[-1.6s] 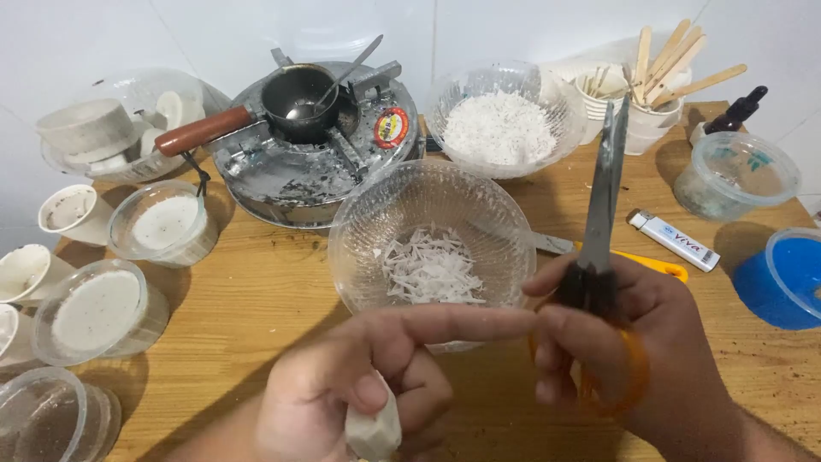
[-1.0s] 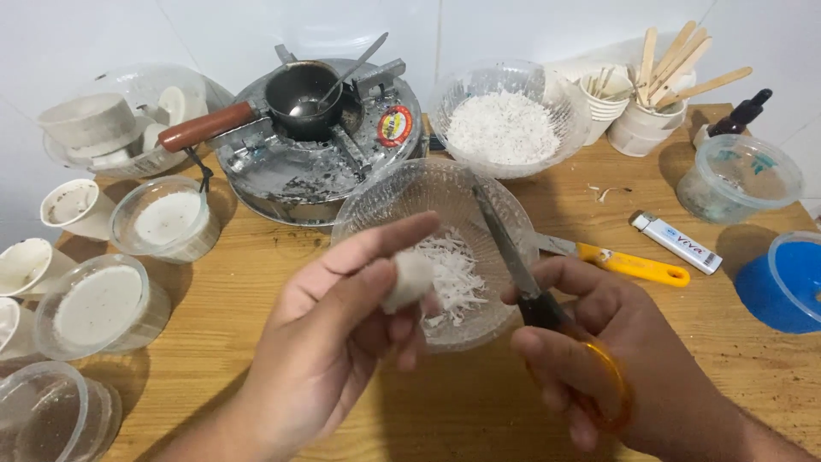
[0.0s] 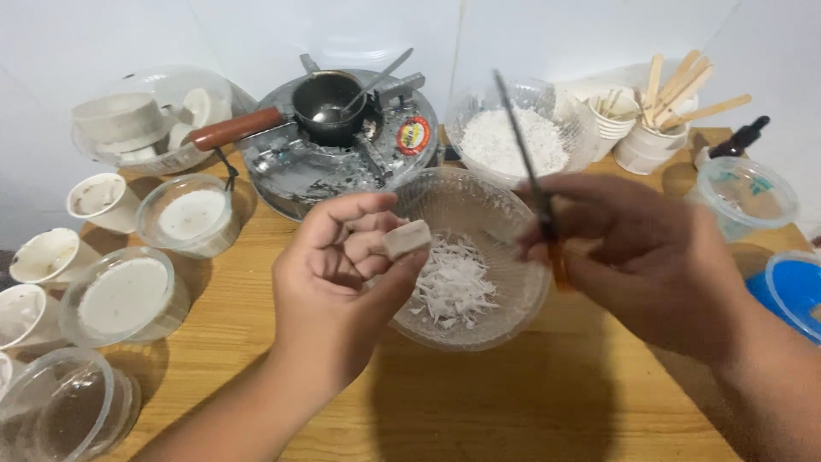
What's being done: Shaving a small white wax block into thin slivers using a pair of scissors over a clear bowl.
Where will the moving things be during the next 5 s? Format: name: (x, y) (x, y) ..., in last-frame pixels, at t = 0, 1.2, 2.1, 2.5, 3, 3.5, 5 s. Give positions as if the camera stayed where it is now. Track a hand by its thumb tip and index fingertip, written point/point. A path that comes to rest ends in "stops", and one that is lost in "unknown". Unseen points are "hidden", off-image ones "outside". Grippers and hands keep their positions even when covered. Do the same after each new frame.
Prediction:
orange-handled scissors: (545, 216) (506, 302) (515, 309) (512, 317) (515, 322) (514, 320) (520, 325)
small white wax block: (407, 239) (425, 240) (418, 232) (420, 237) (430, 244) (427, 242) (434, 252)
left hand: (419, 256)/(389, 202) (417, 259)/(414, 214) (408, 251)/(410, 214) (411, 257)/(415, 217) (419, 265)/(423, 227) (415, 263)/(418, 225) (427, 271)/(432, 234)
right hand: (555, 255)/(527, 190) (523, 351)/(503, 278) (552, 355)/(493, 279) (530, 354)/(499, 289) (521, 357)/(501, 291) (524, 346)/(492, 292) (507, 345)/(484, 289)

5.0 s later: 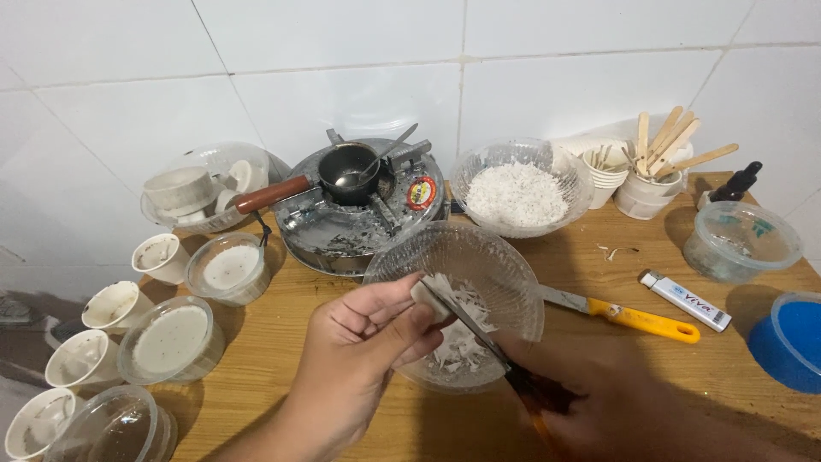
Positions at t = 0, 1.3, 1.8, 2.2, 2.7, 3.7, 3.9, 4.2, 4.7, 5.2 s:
right hand: (499, 387)/(473, 333) (510, 411)/(487, 346) (502, 400)/(484, 340) (505, 398)/(484, 335) (523, 395)/(490, 342) (510, 395)/(483, 341) (526, 386)/(483, 340) (526, 392)/(491, 340) (531, 386)/(485, 337) (530, 395)/(488, 340)

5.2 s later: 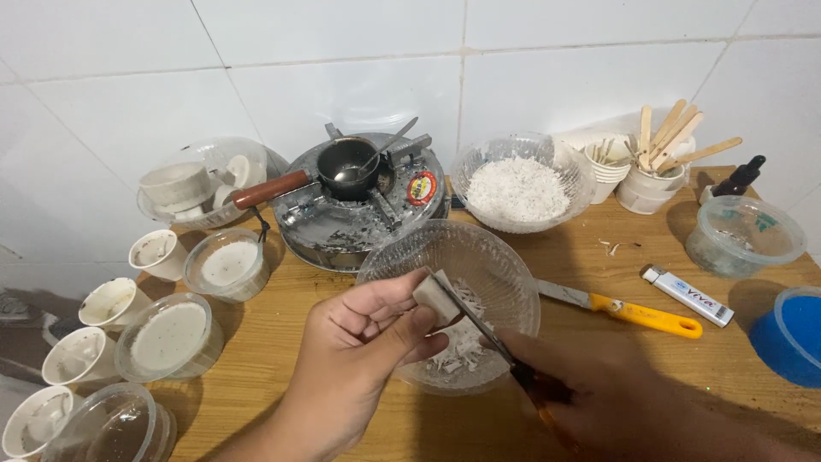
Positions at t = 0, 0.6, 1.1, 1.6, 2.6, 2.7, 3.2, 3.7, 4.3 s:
right hand: (532, 390)/(489, 335) (504, 405)/(478, 335) (524, 395)/(480, 343) (528, 387)/(478, 340) (506, 396)/(476, 333) (518, 395)/(480, 340) (526, 385)/(483, 334) (533, 393)/(480, 339) (506, 395)/(471, 337)

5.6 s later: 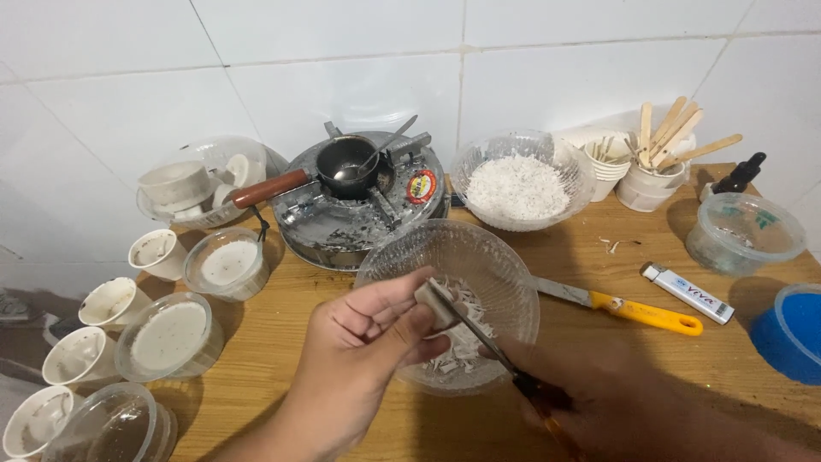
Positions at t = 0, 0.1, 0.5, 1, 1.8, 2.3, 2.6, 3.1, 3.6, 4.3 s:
orange-handled scissors: (516, 375) (514, 375) (517, 354) (512, 362) (526, 351) (530, 342) (515, 373) (517, 369) (533, 337) (532, 338)
small white wax block: (435, 305) (441, 308) (404, 271) (422, 289) (402, 327) (361, 322) (376, 321) (451, 390) (435, 375) (327, 411)
left hand: (425, 318)/(433, 275) (432, 320)/(442, 276) (401, 295)/(380, 226) (417, 310)/(410, 264) (389, 327)/(410, 228) (342, 323)/(401, 236) (360, 322)/(398, 236) (454, 397)/(371, 213) (429, 376)/(391, 210) (309, 400)/(464, 274)
right hand: (535, 396)/(477, 344) (524, 391)/(478, 329) (500, 399)/(480, 342) (495, 406)/(476, 358) (517, 388)/(487, 360) (503, 369)/(510, 360) (498, 416)/(494, 389) (499, 408)/(495, 389) (506, 358)/(506, 349) (504, 370)/(510, 349)

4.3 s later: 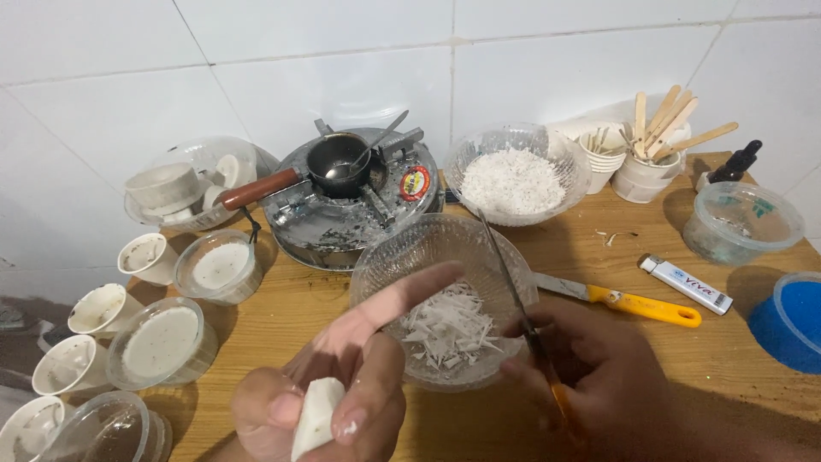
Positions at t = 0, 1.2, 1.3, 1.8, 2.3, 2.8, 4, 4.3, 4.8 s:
orange-handled scissors: (530, 334) (521, 350) (508, 364) (503, 385) (504, 385) (506, 381) stops
small white wax block: (317, 418) (397, 297) (390, 278) (426, 314) (440, 325) (430, 313) (422, 301) (425, 306) (431, 311)
left hand: (296, 408)/(458, 271) (402, 318)/(333, 207) (395, 305)/(341, 213) (429, 340)/(409, 300) (431, 330)/(415, 330) (418, 315)/(423, 307) (404, 307)/(408, 291) (412, 312)/(410, 295) (417, 318)/(416, 303)
right hand: (502, 367)/(507, 345) (510, 386)/(492, 375) (515, 408)/(472, 384) (484, 441)/(481, 393) (487, 434)/(484, 395) (501, 412)/(488, 393) (497, 406)/(495, 405) (501, 407)/(504, 409) (502, 407)/(513, 407)

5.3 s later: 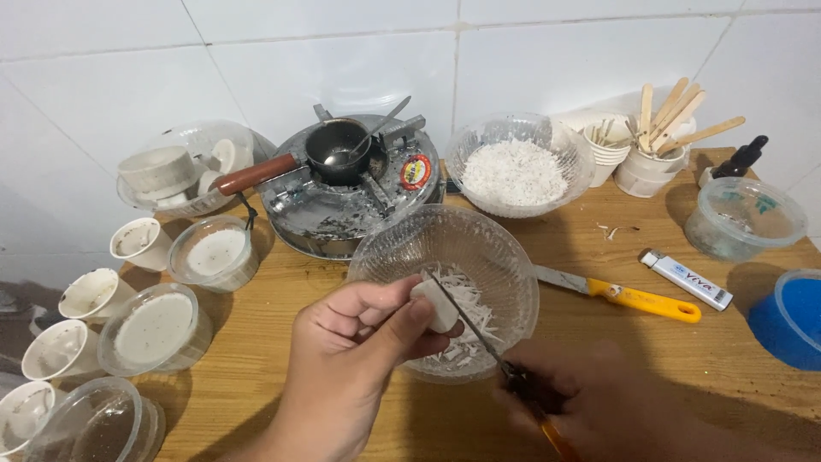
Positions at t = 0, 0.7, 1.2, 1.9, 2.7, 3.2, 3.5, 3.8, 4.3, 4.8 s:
right hand: (505, 396)/(516, 398) (490, 434)/(497, 407) (491, 423)/(508, 405) (504, 409)/(532, 411) (492, 424)/(522, 407) (491, 424)/(526, 410) (501, 405)/(534, 406) (499, 412)/(533, 411) (501, 411)/(532, 409) (499, 419)/(529, 412)

